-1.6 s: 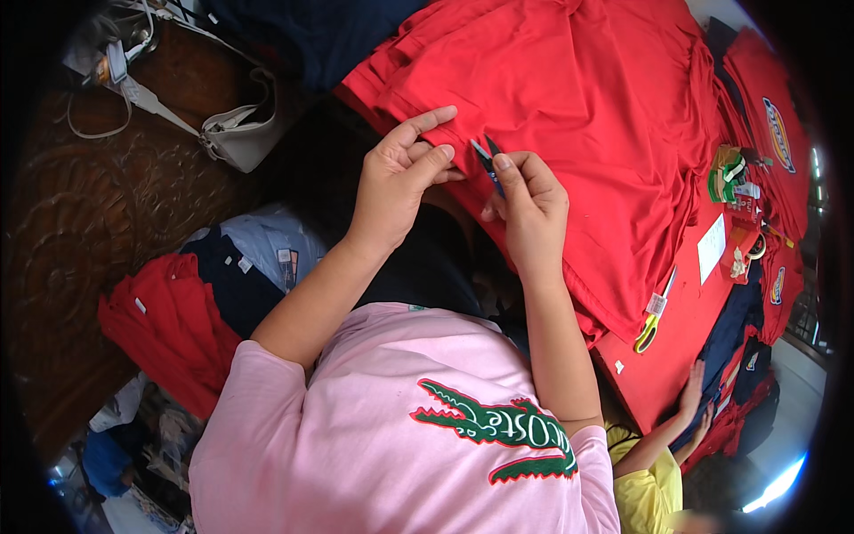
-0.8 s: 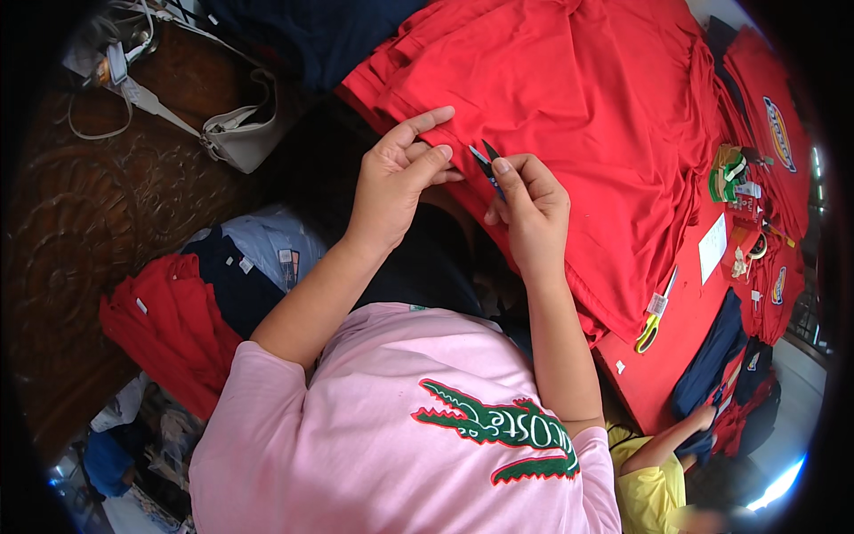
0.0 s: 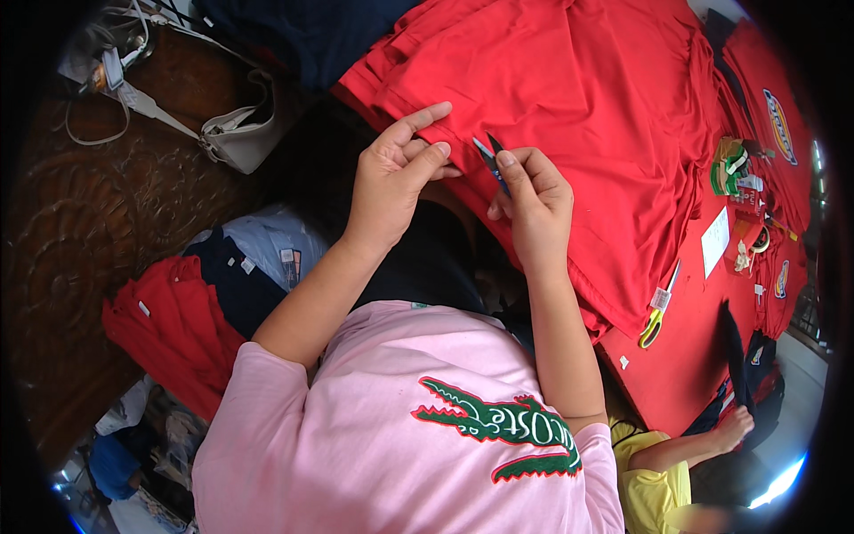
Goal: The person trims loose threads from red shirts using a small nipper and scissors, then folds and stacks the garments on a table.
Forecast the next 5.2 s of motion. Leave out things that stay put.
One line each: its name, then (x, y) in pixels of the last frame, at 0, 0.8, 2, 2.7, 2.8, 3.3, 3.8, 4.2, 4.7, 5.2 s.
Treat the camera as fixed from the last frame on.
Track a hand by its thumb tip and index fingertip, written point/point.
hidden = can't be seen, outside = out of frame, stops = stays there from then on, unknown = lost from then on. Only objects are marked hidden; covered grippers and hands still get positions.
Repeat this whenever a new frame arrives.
blue thread nipper: (492, 162) (486, 163) (507, 158) (676, 324) (666, 318) (669, 326) stops
red T-shirt: (567, 129) (567, 131) (570, 129) (557, 111) (555, 115) (549, 100) (560, 109) stops
left hand: (448, 145)/(446, 107) (449, 145)/(448, 110) (446, 146)/(443, 106) (462, 132)/(451, 106) (462, 123)/(448, 111) (368, 114)/(405, 93) (419, 126)/(408, 94) (354, 103)/(361, 55) (341, 102)/(359, 60) (422, 115)/(370, 53)
right hand: (505, 152)/(494, 169) (495, 155)/(488, 171) (520, 151)/(507, 163) (676, 327)/(669, 325) (667, 322)/(666, 320) (632, 333)/(652, 312) (647, 346)/(657, 332) (637, 332)/(640, 329) (627, 328)/(631, 323) (625, 327)/(630, 322)

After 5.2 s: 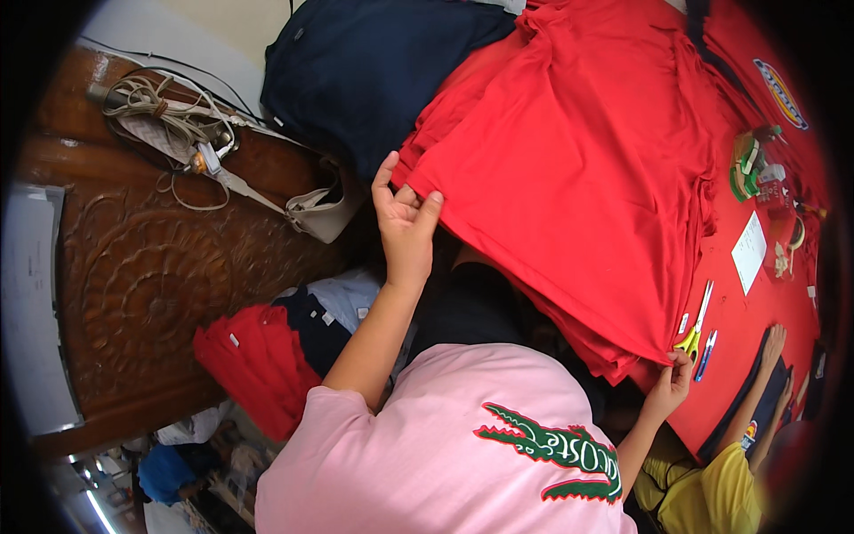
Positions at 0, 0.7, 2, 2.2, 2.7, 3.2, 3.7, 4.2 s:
yellow-handled scissors: (697, 328) (697, 328) (697, 328) (697, 328) (697, 328) (697, 328) (700, 342) (636, 307)
red T-shirt: (580, 167) (611, 127) (611, 113) stops
red T-shirt: hidden (561, 209) (561, 209) (561, 209) (568, 214) (590, 220) (569, 198) (576, 203)
left hand: (439, 196)/(396, 153) (428, 0)/outside (396, 145)/(392, 136) (418, 141)/(404, 130) (555, 268)/(567, 250) (584, 234)/(590, 220) (600, 260)/(609, 239) (621, 278)/(631, 216)
right hand: (667, 362)/(670, 356) (759, 296)/(764, 276) (677, 360)/(681, 355) (691, 368)/(699, 366) (688, 372)/(700, 373) (694, 372)/(703, 375) (684, 368)/(678, 367) (622, 345)/(647, 338)

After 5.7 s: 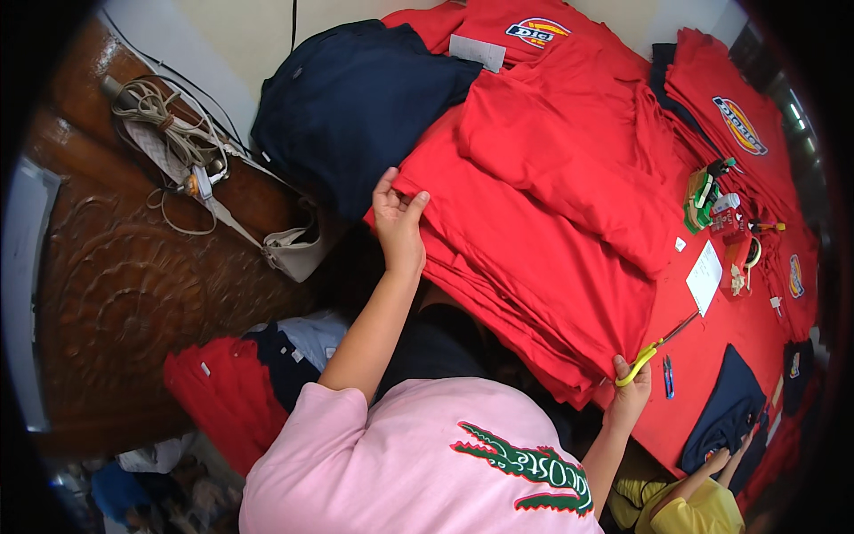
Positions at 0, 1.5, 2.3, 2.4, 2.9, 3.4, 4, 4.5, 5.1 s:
yellow-handled scissors: (654, 348) (619, 338) (639, 360) (642, 358) (642, 355) (759, 328) (550, 301) (612, 378) (646, 366)
red T-shirt: (527, 240) (579, 171) (579, 171) (579, 171) (579, 171) hidden hidden hidden hidden
red T-shirt: hidden (517, 245) (511, 258) (512, 259) (512, 261) (576, 179) stops
red T-shirt: hidden hidden hidden hidden hidden (516, 249) (523, 242) (532, 268) (528, 264)
left hand: (426, 195)/(396, 168) (373, 211)/(376, 199) (357, 208)/(363, 210) (347, 208)/(362, 214) (367, 214)/(373, 221) (429, 81)/(417, 55) (513, 314)/(522, 299) (435, 253)/(447, 251) (487, 311)/(496, 302)
right hand: (619, 357)/(632, 346) (596, 361)/(612, 360) (614, 380)/(622, 381) (618, 377)/(622, 382) (620, 380)/(627, 378) (732, 320)/(737, 300) (579, 333)/(586, 316) (604, 395)/(612, 385) (622, 385)/(620, 379)

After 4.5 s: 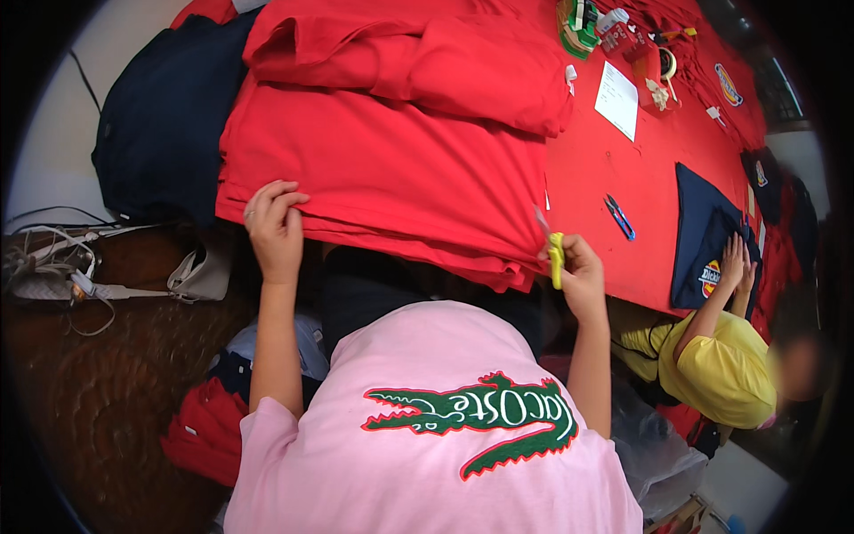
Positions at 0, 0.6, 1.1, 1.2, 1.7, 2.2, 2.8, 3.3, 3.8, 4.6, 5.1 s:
yellow-handled scissors: (551, 240) (585, 212) (578, 219) (559, 216) (509, 221) (497, 220) (490, 212) (520, 178) (544, 192) (324, 168) (310, 163)
red T-shirt: (394, 167) (386, 165) (405, 155) (398, 152) (396, 153) (386, 154) (381, 151) (363, 160) (365, 164) (352, 146) (342, 143)
left hand: (291, 208)/(300, 199) (365, 236)/(367, 223) (406, 167)/(396, 136) (411, 167)/(404, 132) (466, 191)/(451, 136) (460, 194)/(437, 134) (455, 198)/(429, 136) (488, 260)/(487, 209) (252, 188)/(237, 177) (241, 174)/(227, 158) (232, 173)/(216, 161)
right hand: (551, 262)/(554, 248) (566, 243)/(561, 238) (564, 257)/(563, 250) (550, 257)/(550, 250) (517, 267)/(530, 249) (504, 263)/(517, 251) (503, 255)/(515, 245) (496, 219)/(509, 210) (539, 228)/(547, 217) (351, 201)/(367, 177) (340, 192)/(349, 168)

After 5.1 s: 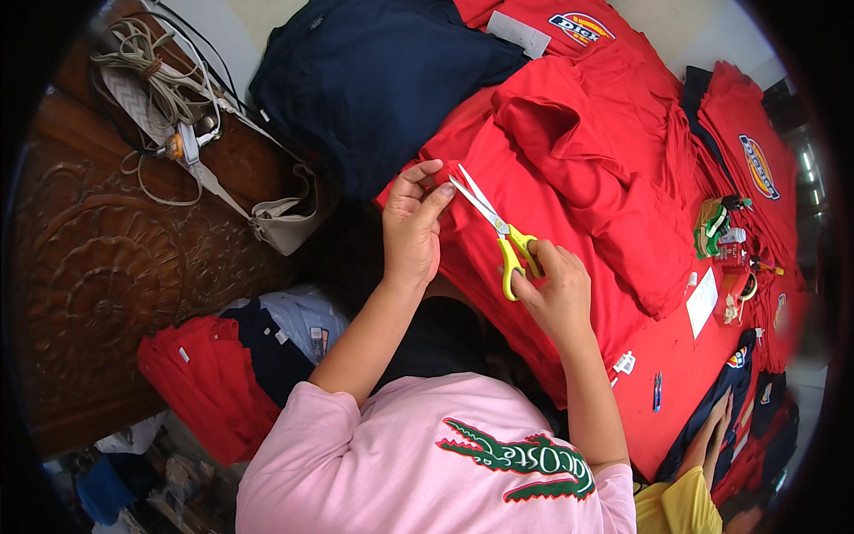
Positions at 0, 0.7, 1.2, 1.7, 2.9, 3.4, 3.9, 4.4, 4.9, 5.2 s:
yellow-handled scissors: (504, 230) (496, 226) (492, 235) (490, 230) (635, 361) (728, 366) (602, 336) (587, 400) (645, 385) (628, 375)
red T-shirt: (527, 227) (526, 224) (525, 224) (526, 227) (522, 254) (596, 188) stops
red T-shirt: hidden hidden hidden hidden hidden (579, 292) (560, 270) (572, 295) (581, 299) (598, 302)
left hand: (447, 187)/(437, 162) (450, 188)/(437, 168) (439, 189)/(423, 163) (442, 191)/(424, 165) (403, 146)/(385, 164) (580, 245)/(590, 238) (447, 216)/(454, 200) (418, 226)/(419, 218) (530, 339)/(538, 331) (549, 293)/(548, 290)
right hand: (514, 272)/(533, 258) (508, 267)/(524, 255) (501, 272)/(521, 261) (502, 269)/(516, 259) (616, 387)/(624, 382) (692, 354)/(699, 356) (607, 360)/(622, 350) (586, 420)/(597, 409) (620, 406)/(624, 395) (606, 403)/(607, 391)

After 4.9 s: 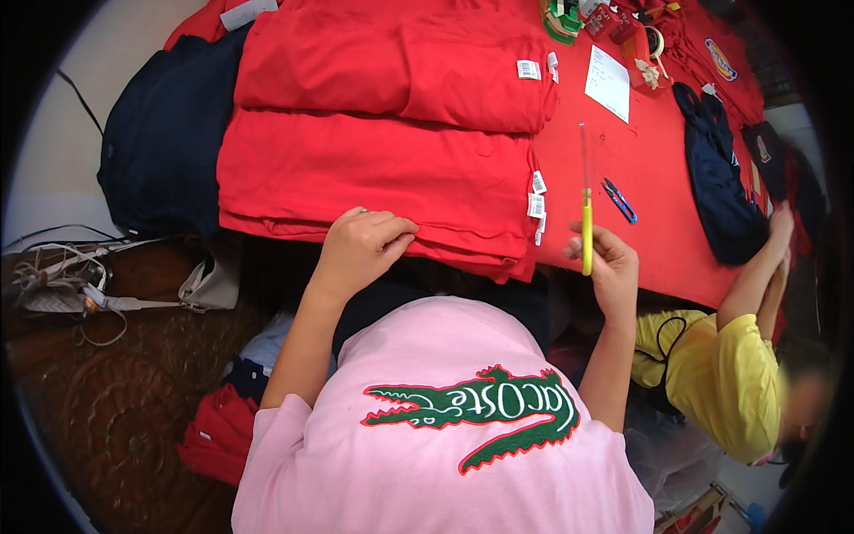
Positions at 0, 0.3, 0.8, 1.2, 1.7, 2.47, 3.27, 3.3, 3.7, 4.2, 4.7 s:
yellow-handled scissors: (587, 203) (555, 204) (506, 217) (487, 214) (477, 212) (473, 207) (463, 202) (461, 202) (453, 194) (441, 193) (435, 194)
red T-shirt: (380, 171) (387, 161) (378, 150) (375, 152) (369, 151) (369, 151) (363, 150) (363, 149) (350, 150) (349, 150) (342, 152)
left hand: (407, 238)/(408, 226) (377, 187)/(377, 185) (421, 182)/(419, 161) (443, 190)/(419, 131) (447, 196)/(415, 128) (438, 187)/(399, 122) (417, 179)/(373, 128) (415, 179)/(372, 128) (417, 187)/(372, 130) (402, 185)/(363, 135) (395, 188)/(345, 137)
right hand: (573, 242)/(571, 227) (549, 248)/(544, 235) (504, 261)/(513, 254) (499, 259)/(519, 237) (482, 257)/(506, 246) (483, 249)/(503, 241) (481, 241)/(496, 234) (479, 240)/(495, 233) (472, 236)/(487, 222) (461, 234)/(483, 217) (454, 234)/(472, 217)

